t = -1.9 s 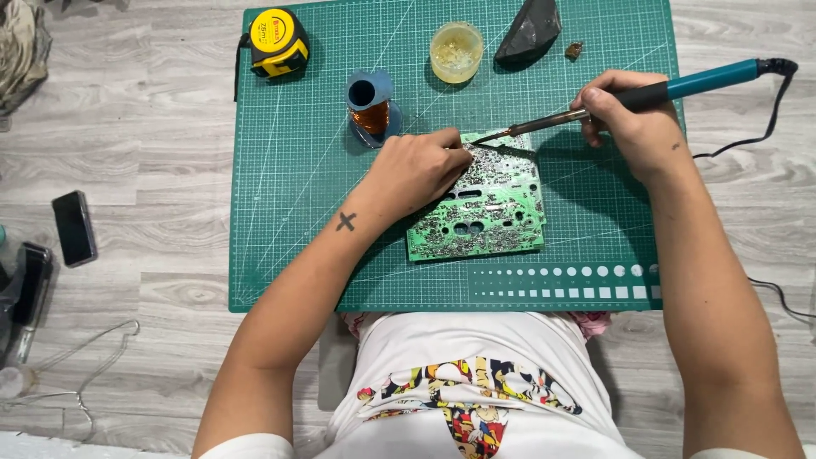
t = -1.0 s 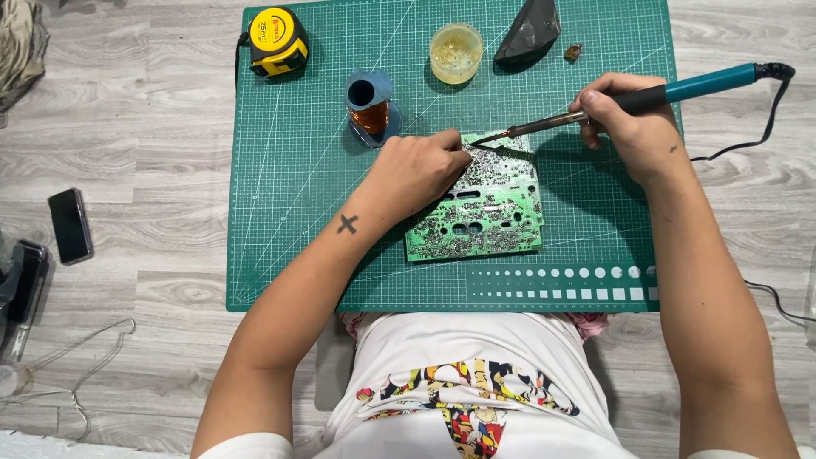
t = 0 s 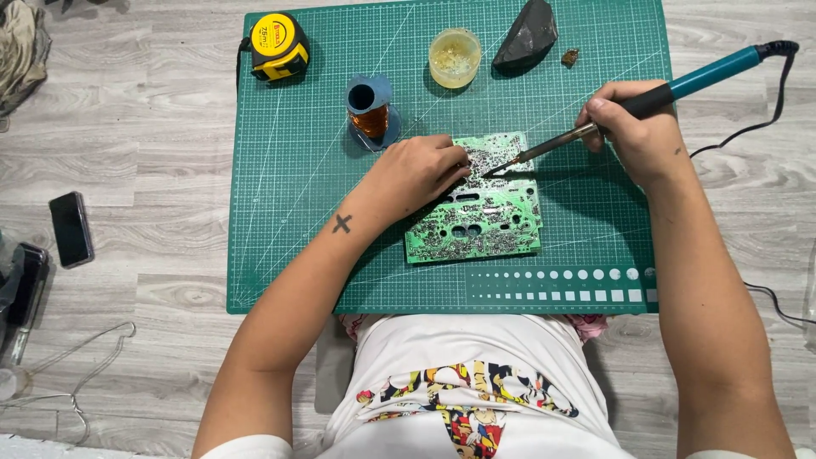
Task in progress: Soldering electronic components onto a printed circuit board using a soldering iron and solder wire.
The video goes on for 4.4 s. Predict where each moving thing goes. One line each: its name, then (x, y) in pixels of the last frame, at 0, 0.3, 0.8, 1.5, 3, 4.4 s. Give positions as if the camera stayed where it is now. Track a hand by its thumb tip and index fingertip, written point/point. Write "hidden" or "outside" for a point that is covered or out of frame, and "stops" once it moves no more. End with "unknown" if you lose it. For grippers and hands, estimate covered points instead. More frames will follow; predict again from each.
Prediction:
teal and black soldering iron: (635, 108) (639, 103) (651, 98) (649, 100) (651, 97) (650, 90)
left hand: (465, 168)/(455, 164) (461, 165)/(459, 161) (470, 160)/(464, 159) (470, 154)/(466, 152) (469, 160)/(465, 155) (417, 154)/(412, 148)
right hand: (588, 103)/(582, 117) (594, 98)/(586, 113) (610, 89)/(602, 108) (610, 88)/(602, 110) (609, 87)/(598, 108) (595, 97)/(605, 91)

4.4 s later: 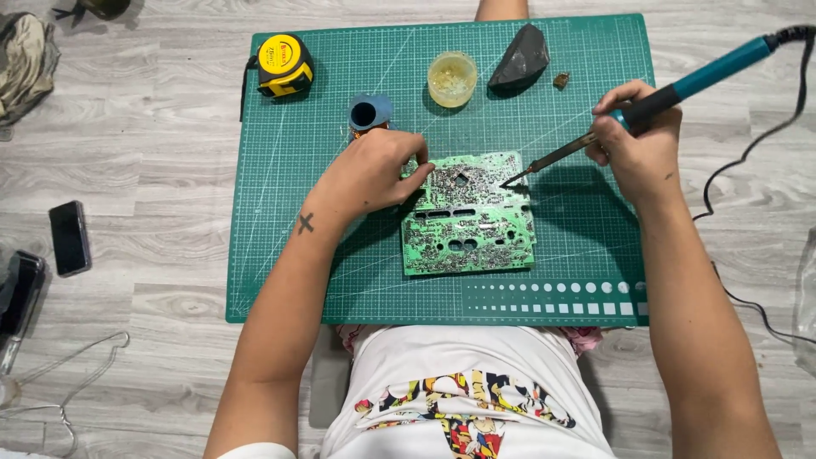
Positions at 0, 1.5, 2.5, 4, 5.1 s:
teal and black soldering iron: (644, 111) (627, 100) (631, 108) (665, 119) (603, 129)
left hand: (423, 166)/(418, 161) (407, 178)/(405, 171) (413, 181)/(413, 177) (425, 174)/(422, 169) (439, 167)/(437, 161)
right hand: (592, 116)/(602, 111) (594, 122)/(582, 103) (584, 132)/(585, 113) (609, 119)/(624, 115) (549, 137)/(557, 127)

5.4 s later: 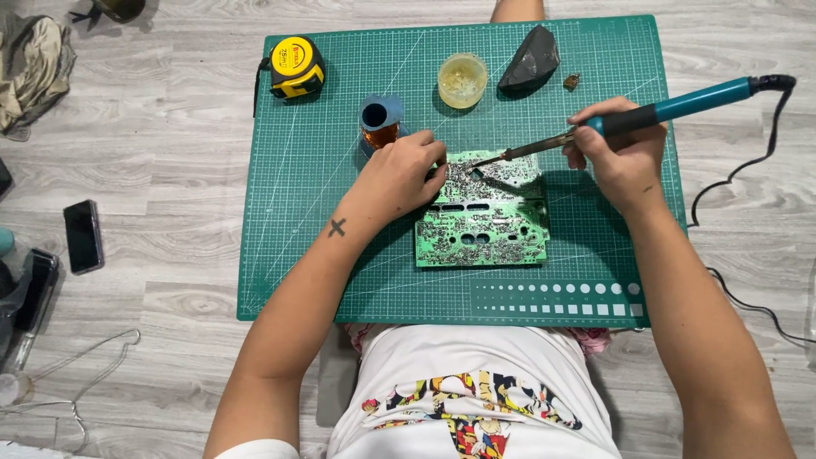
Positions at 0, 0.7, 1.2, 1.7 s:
teal and black soldering iron: (622, 122) (594, 109) (567, 111) (567, 111)
thin solder wire: hidden hidden (455, 161) (487, 175)
left hand: (440, 165)/(434, 165) (448, 151)/(443, 151) (462, 157)/(463, 154) (469, 181)/(478, 176)
right hand: (574, 127)/(573, 123) (562, 111)/(563, 116) (521, 146)/(525, 141) (490, 183)/(489, 182)

